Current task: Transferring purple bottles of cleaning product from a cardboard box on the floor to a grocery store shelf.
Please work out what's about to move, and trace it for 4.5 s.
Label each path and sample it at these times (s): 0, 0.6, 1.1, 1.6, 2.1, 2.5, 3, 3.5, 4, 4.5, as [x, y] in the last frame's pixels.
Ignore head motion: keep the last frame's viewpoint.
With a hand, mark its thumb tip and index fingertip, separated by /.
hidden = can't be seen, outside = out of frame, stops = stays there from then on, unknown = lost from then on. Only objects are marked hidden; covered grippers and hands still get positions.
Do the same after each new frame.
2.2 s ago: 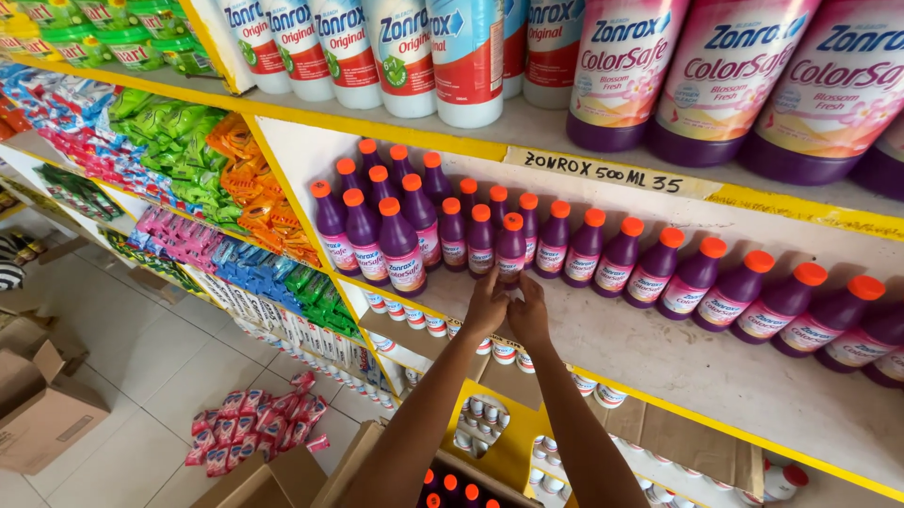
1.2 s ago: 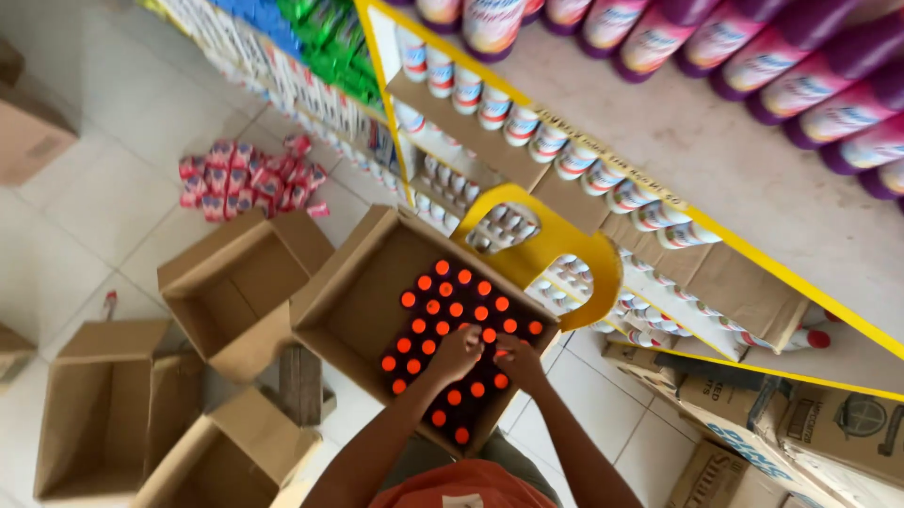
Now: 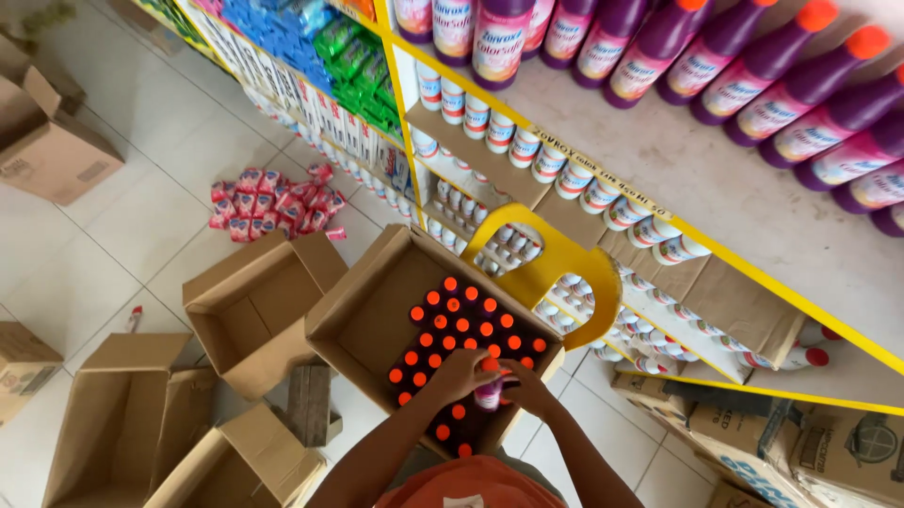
purple bottle with orange cap: [489, 384] [566, 329] [696, 165] [690, 113] [699, 86] [697, 83] [697, 94] stops
purple bottle with orange cap: hidden hidden hidden hidden hidden hidden hidden [462, 431] [456, 429] [462, 404]
left hand: [498, 376]/[491, 364] [575, 307]/[573, 279] [650, 199]/[656, 160] [643, 163]/[647, 125] [652, 145]/[679, 92] [638, 144]/[658, 113] [544, 305]/[541, 280] [462, 437]/[462, 417] [462, 436]/[461, 418] [473, 405]/[466, 388]
right hand: [501, 396]/[495, 363] [555, 343]/[560, 302] [668, 184]/[713, 152] [663, 163]/[702, 138] [658, 151]/[695, 118] [657, 154]/[689, 118] [577, 313]/[589, 288] [470, 447]/[472, 419] [463, 445]/[460, 420] [478, 418]/[470, 388]

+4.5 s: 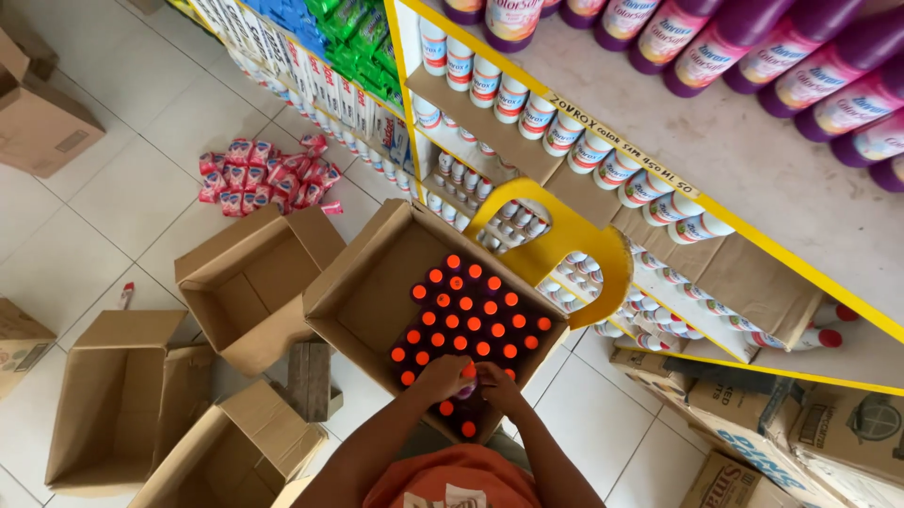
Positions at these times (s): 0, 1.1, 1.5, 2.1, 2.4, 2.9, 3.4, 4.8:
purple bottle with orange cap: [465, 381] [608, 323] [759, 173] [763, 109] [768, 85] [769, 77] [784, 86] [784, 86]
left hand: [476, 382]/[469, 366] [619, 283]/[627, 258] [714, 193]/[718, 158] [700, 158]/[707, 108] [705, 143]/[713, 100] [696, 140]/[708, 97] [606, 249]/[610, 219] [469, 386]/[457, 381]
right hand: [480, 395]/[472, 366] [585, 331]/[583, 291] [704, 184]/[753, 156] [708, 153]/[760, 123] [715, 129]/[763, 100] [722, 120]/[767, 93] [611, 269]/[631, 244] [456, 412]/[467, 376]

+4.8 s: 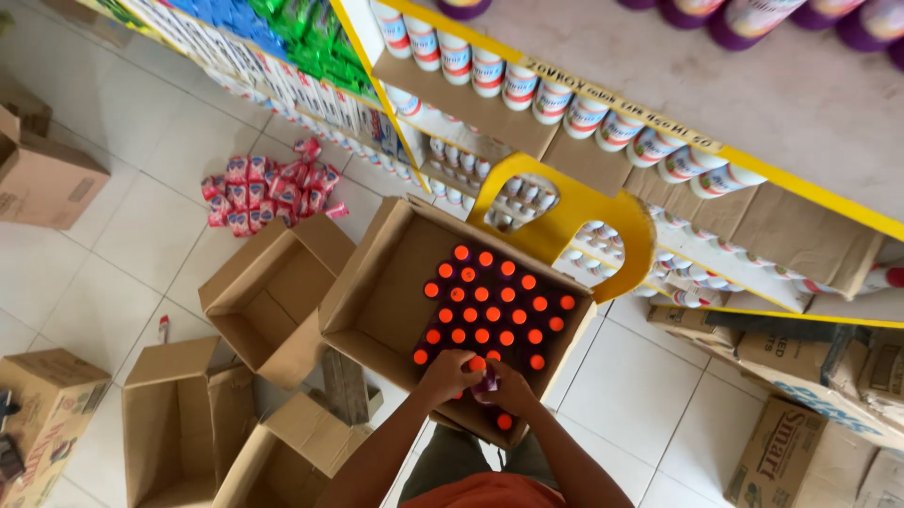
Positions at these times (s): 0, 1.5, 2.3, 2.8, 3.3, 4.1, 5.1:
purple bottle with orange cap: [482, 375] [844, 70] outside outside outside stops
purple bottle with orange cap: hidden hidden hidden hidden hidden [492, 433] [508, 370]
left hand: [484, 372]/[472, 367] [806, 56]/[812, 5] [774, 79]/[781, 35] [753, 89]/[757, 22] [590, 287]/[580, 253] [483, 431]/[483, 422] [504, 374]/[504, 354]
right hand: [478, 397]/[485, 357] [762, 103]/[856, 43] [768, 60]/[837, 1] [755, 63]/[822, 16] [602, 304]/[616, 274] [504, 429]/[505, 428] [518, 371]/[512, 357]

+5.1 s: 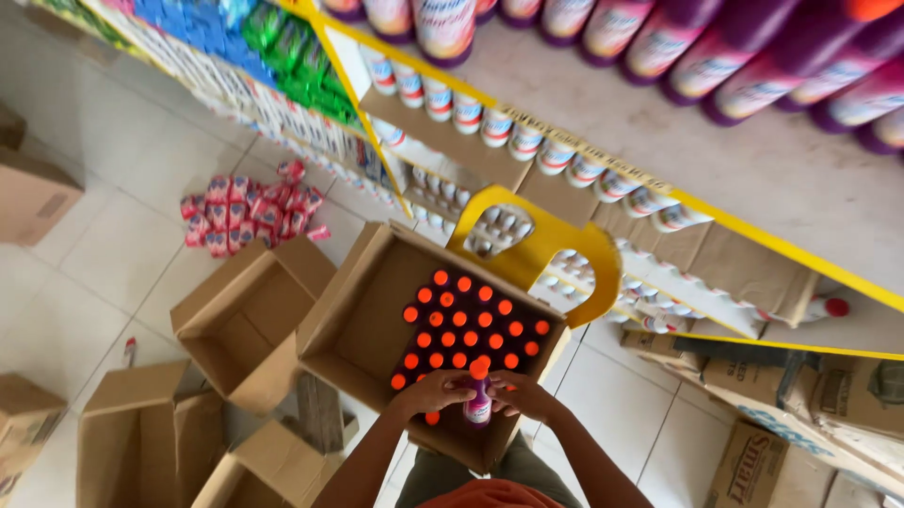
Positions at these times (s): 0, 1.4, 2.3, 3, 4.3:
purple bottle with orange cap: [479, 392] [843, 105] [839, 72] [857, 87] [857, 87]
left hand: [475, 396]/[477, 375] [766, 148]/[747, 110] [751, 142]/[759, 81] [553, 319]/[547, 289] [454, 404]/[450, 386]
right hand: [489, 393]/[485, 379] [765, 159]/[813, 125] [759, 133]/[811, 95] [608, 311]/[633, 292] [437, 418]/[452, 389]

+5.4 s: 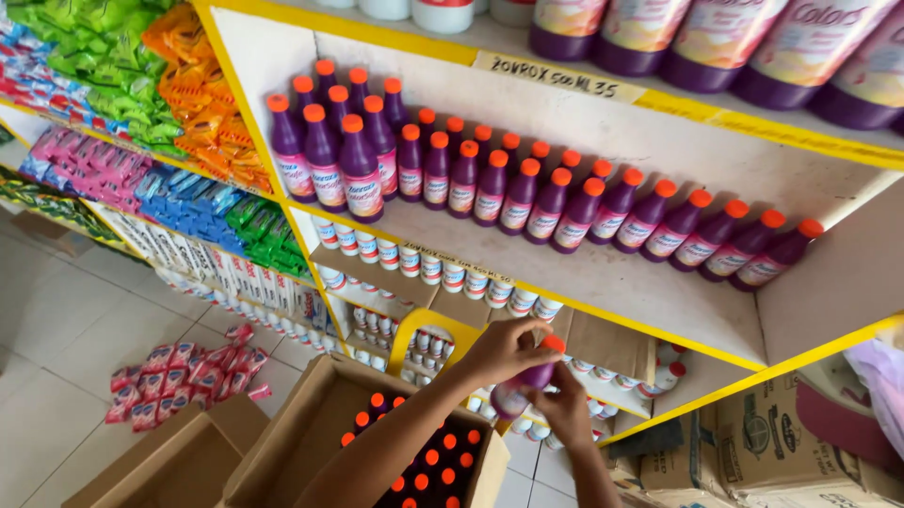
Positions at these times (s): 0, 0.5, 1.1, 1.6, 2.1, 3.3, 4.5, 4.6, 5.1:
purple bottle with orange cap: [525, 381] [605, 264] [600, 244] [600, 226] stops
purple bottle with orange cap: hidden hidden hidden hidden hidden outside [442, 469] [465, 441] [594, 318]
left hand: [556, 358]/[548, 335] [584, 280]/[584, 266] [578, 278]/[576, 256] [589, 264]/[585, 237] [586, 278]/[575, 250] outside/[382, 500] [421, 454]/[417, 442] [440, 457]/[437, 437] [582, 334]/[585, 299]
right hand: [523, 390]/[534, 360] [594, 275]/[619, 256] [590, 274]/[608, 256] [590, 260]/[609, 236] [588, 275]/[614, 246] outside [426, 468]/[432, 448] [449, 446]/[458, 426] [595, 337]/[611, 315]

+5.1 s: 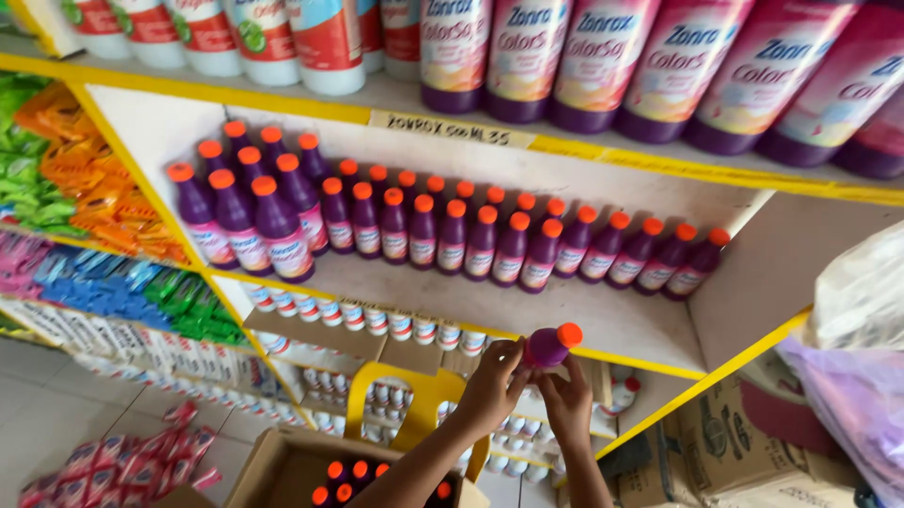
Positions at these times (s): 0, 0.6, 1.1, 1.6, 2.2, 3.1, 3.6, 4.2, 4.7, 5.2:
purple bottle with orange cap: [547, 349] [566, 275] [571, 267] [566, 261] stops
purple bottle with orange cap: hidden hidden hidden hidden hidden outside outside outside [451, 491] [596, 351]
left hand: [525, 376]/[524, 339] [552, 304]/[546, 282] [557, 300]/[558, 270] [551, 327]/[543, 299] outside outside outside outside [445, 495]/[436, 474] [580, 379]/[577, 352]
right hand: [542, 375]/[555, 349] [568, 305]/[582, 289] [571, 299]/[581, 284] [571, 321]/[581, 298] outside outside outside outside [452, 505]/[455, 474] [587, 366]/[604, 344]

